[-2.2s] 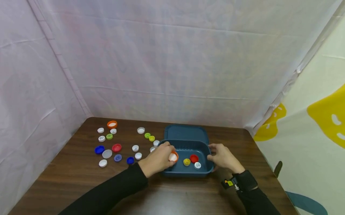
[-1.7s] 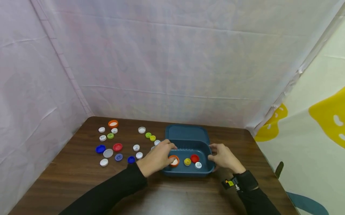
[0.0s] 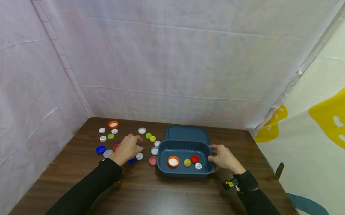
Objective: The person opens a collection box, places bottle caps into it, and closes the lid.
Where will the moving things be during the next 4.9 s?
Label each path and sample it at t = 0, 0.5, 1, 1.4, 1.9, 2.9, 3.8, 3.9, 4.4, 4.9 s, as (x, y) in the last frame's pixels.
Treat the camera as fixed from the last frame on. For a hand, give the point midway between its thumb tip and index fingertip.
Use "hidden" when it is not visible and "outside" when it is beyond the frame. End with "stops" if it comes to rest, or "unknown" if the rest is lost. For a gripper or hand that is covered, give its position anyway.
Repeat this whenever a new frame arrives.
small white bottle cap: hidden (137, 148) (141, 144) (156, 147) (172, 162) (172, 170) stops
left hand: (142, 145) (140, 148) (144, 145) (159, 147) (175, 163) (165, 153) (145, 155) (145, 156) stops

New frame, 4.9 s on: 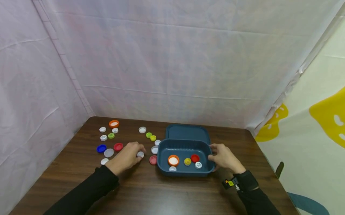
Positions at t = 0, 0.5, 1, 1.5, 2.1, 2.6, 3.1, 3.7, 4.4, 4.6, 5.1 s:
small white bottle cap with print: (141, 155) (149, 147) (166, 151) (173, 161) stops
pinkish red bottle cap: (153, 159) (153, 159) (153, 159) (153, 159) (153, 159) (153, 159) (153, 159) (153, 159) (153, 159) (152, 157) (153, 146)
left hand: (143, 156) (151, 148) (168, 153) (175, 160) (172, 158) (165, 152) (154, 150) (155, 159) (155, 160) (153, 158) (154, 147)

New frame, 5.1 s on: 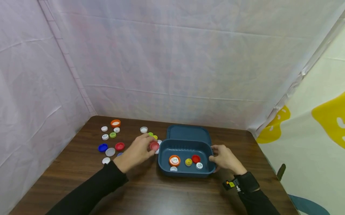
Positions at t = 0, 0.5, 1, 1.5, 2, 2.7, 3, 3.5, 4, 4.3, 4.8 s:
pinkish red bottle cap: (154, 146) (166, 150) (172, 155) (166, 167) stops
left hand: (155, 147) (168, 152) (174, 156) (173, 155) (165, 145) (150, 131) (150, 131) (150, 134) (147, 136) (143, 136) (144, 135)

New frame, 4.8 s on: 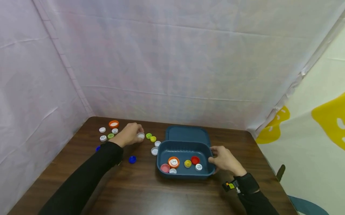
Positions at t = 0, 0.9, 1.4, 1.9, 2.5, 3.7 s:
medium white bottle cap: (141, 136) (168, 153) (174, 163) stops
left hand: (142, 136) (170, 155) (176, 161) (171, 149) (155, 134) (149, 138)

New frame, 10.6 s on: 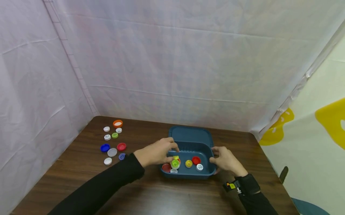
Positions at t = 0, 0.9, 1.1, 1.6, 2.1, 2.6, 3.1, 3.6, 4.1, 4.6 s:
small white bottle cap: hidden (160, 144) (160, 144) (160, 144) (159, 143) (158, 138) (164, 140) (170, 158) (169, 164) (167, 170)
left hand: (175, 156) (161, 134) (159, 135) (163, 142) (160, 144) (160, 138) (166, 143) (173, 161) (174, 163) (171, 150)

